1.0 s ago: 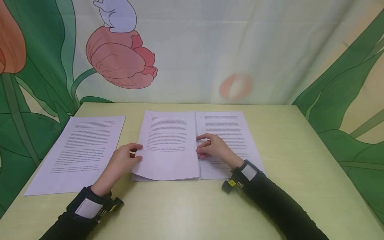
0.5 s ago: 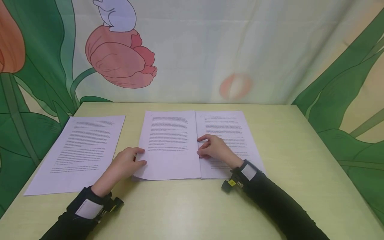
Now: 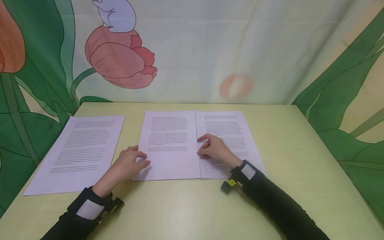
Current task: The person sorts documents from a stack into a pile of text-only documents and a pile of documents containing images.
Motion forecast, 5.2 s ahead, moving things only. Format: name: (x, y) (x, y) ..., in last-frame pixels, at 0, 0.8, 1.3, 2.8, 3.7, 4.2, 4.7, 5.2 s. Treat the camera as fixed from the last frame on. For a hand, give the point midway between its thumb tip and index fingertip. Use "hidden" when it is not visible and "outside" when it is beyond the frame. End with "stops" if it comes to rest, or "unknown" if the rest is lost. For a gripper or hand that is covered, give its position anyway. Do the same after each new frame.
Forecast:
white printed text sheet: (82, 152) (82, 152) (82, 152) (84, 153) (76, 129) (132, 112) (190, 117) (218, 131)
left hand: (149, 158) (150, 157) (111, 136) (62, 168) (42, 144) (103, 128) (160, 127) (190, 139)
right hand: (197, 146) (191, 142) (187, 158) unknown

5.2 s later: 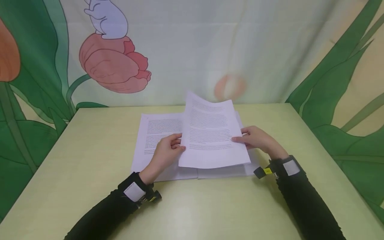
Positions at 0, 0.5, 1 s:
white printed text sheet: (211, 131) (222, 142) hidden
left hand: (184, 140) (196, 148) unknown
right hand: (231, 138) (241, 145) unknown

